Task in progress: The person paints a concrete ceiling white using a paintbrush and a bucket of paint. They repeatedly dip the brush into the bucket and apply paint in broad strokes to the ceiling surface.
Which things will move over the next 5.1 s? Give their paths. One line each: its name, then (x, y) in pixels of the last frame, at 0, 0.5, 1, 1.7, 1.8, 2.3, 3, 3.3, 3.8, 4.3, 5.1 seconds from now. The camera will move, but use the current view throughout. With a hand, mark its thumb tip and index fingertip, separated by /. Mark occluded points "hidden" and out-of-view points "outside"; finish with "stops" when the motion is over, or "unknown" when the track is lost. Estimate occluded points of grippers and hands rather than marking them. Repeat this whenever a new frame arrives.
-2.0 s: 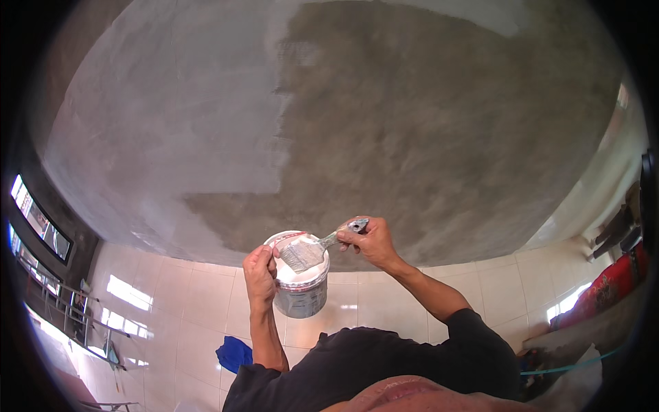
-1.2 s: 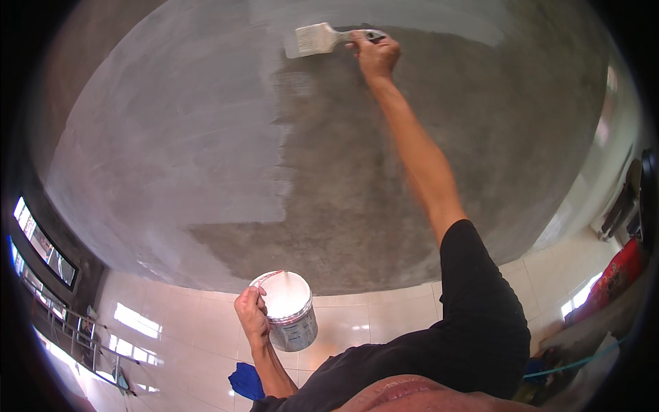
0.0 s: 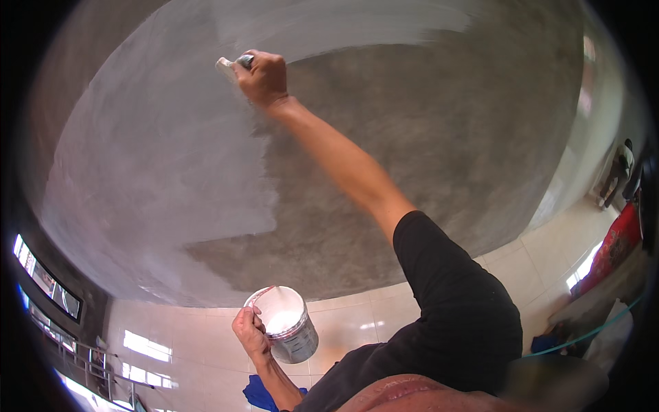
wide paintbrush: (234, 65) (453, 39) (360, 38) (254, 55) (307, 41) (453, 50) (309, 227) (303, 264) (285, 312) (289, 317) (286, 303)
left hand: (246, 306)/(257, 312) (238, 309)/(250, 314) (240, 311)/(252, 315) (244, 312)/(256, 318) (243, 311)/(255, 317) (237, 312)/(250, 317) (240, 306)/(253, 311) (245, 300)/(257, 306) (251, 298)/(265, 306) (253, 298)/(267, 308) (258, 297)/(268, 305)
right hand: (243, 59)/(250, 61) (463, 37)/(467, 43) (355, 43)/(360, 44) (257, 51)/(265, 57) (317, 34)/(322, 42) (466, 48)/(467, 55) (330, 199)/(327, 198) (315, 244)/(313, 240) (297, 309)/(289, 300) (300, 313)/(292, 309) (294, 304)/(288, 297)

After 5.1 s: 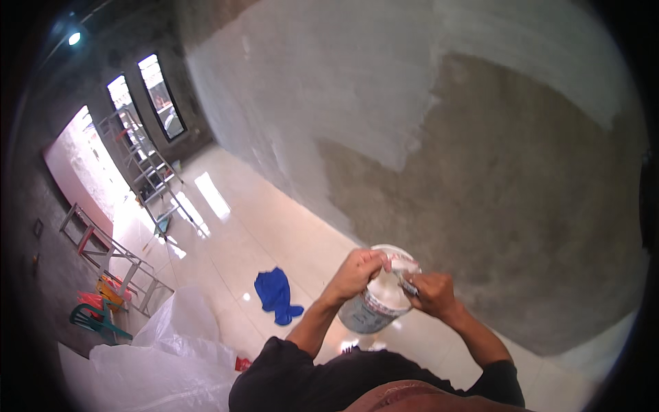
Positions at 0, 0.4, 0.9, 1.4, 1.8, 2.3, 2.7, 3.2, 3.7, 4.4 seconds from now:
wide paintbrush: (399, 280) (396, 271) (399, 272) (386, 283) (387, 284) (402, 271) (388, 282) (397, 271) (384, 281) (384, 272)
left hand: (385, 257)/(387, 272) (379, 245)/(382, 261) (376, 259)/(379, 273) (363, 253)/(367, 268) (362, 256)/(365, 270) (378, 260)/(380, 276) (371, 255)/(375, 271) (369, 257)/(373, 273) (363, 254)/(367, 269) (357, 253)/(360, 269)
right hand: (405, 287)/(407, 278) (402, 269)/(403, 265) (402, 279)/(403, 269) (398, 280)/(401, 276) (401, 282)/(403, 278) (408, 281)/(409, 271) (400, 278)/(401, 275) (400, 277)/(402, 268) (396, 281)/(398, 277) (389, 284)/(392, 275)

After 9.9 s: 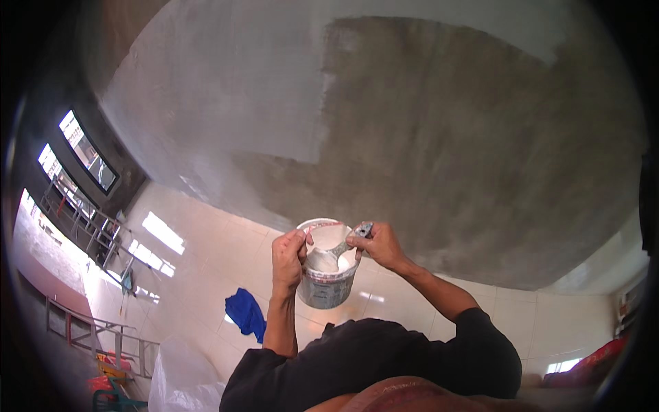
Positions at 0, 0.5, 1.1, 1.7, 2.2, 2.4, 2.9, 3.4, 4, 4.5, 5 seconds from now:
wide paintbrush: (338, 249) (335, 238) (348, 247) (440, 49) (534, 75) (568, 96) (437, 27) (443, 27) (600, 118) (494, 44) (375, 20)
left hand: (300, 232)/(310, 244) (299, 231)/(308, 243) (302, 228)/(310, 241) (297, 231)/(305, 240) (294, 229)/(302, 239) (298, 228)/(306, 239) (295, 228)/(302, 240) (290, 224)/(297, 236) (295, 224)/(301, 237) stops
right hand: (349, 241)/(351, 243) (347, 243)/(347, 235) (366, 238)/(367, 238) (462, 56)/(463, 58) (547, 82)/(548, 88) (575, 100)/(575, 108) (427, 32)/(432, 31) (451, 26)/(454, 33) (601, 114)/(602, 124) (481, 52)/(489, 52) (376, 28)/(383, 29)

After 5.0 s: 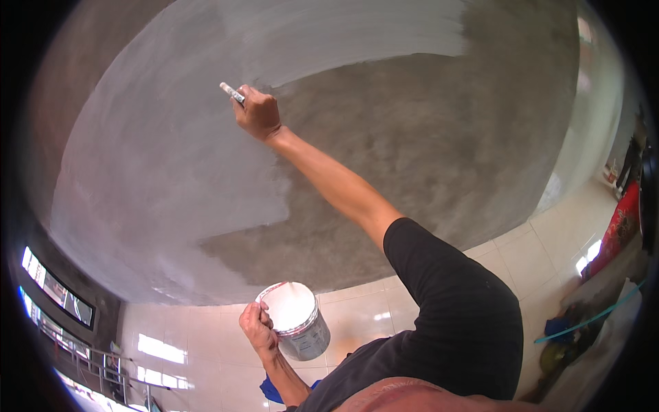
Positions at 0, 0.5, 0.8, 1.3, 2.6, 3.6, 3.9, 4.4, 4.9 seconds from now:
paint bucket: (295, 320) (297, 316) (298, 317) (303, 315) (330, 300) (334, 299) (333, 299) (331, 303) (330, 305)
wide paintbrush: (233, 93) (421, 52) (487, 57) (376, 57) (335, 296) (339, 280) (344, 273) (335, 281) (338, 280)
left hand: (254, 303)/(265, 310) (252, 304)/(263, 311) (252, 302)/(263, 310) (259, 299)/(271, 305) (308, 276)/(317, 290) (310, 280)/(320, 293) (306, 272)/(316, 286) (300, 281)/(310, 294) (301, 281)/(311, 294)
right hand: (237, 99)/(242, 96) (430, 52)/(436, 55) (488, 55)/(491, 60) (377, 58)/(383, 56) (347, 297)/(341, 290) (348, 287)/(346, 278) (347, 277)/(348, 269) (345, 283)/(345, 276) (345, 286)/(347, 280)

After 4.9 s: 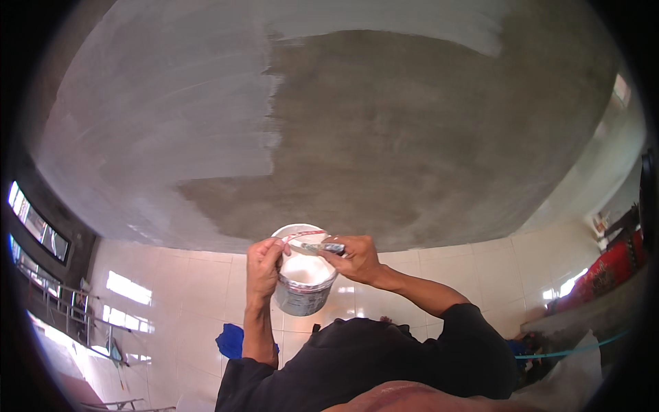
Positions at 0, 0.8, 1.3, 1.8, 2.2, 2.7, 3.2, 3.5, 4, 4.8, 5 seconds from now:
wide paintbrush: (315, 247) (316, 250) (309, 259) (307, 241) (305, 259) (305, 246) (303, 257) (303, 245) (304, 259) stops
right hand: (322, 255)/(324, 248) (323, 257)/(324, 251) (319, 251)/(320, 249) (316, 249)/(315, 240) (314, 251)/(317, 249) (312, 255)/(311, 245) (310, 252)/(311, 250) (310, 255)/(308, 244) (312, 252)/(316, 254) stops

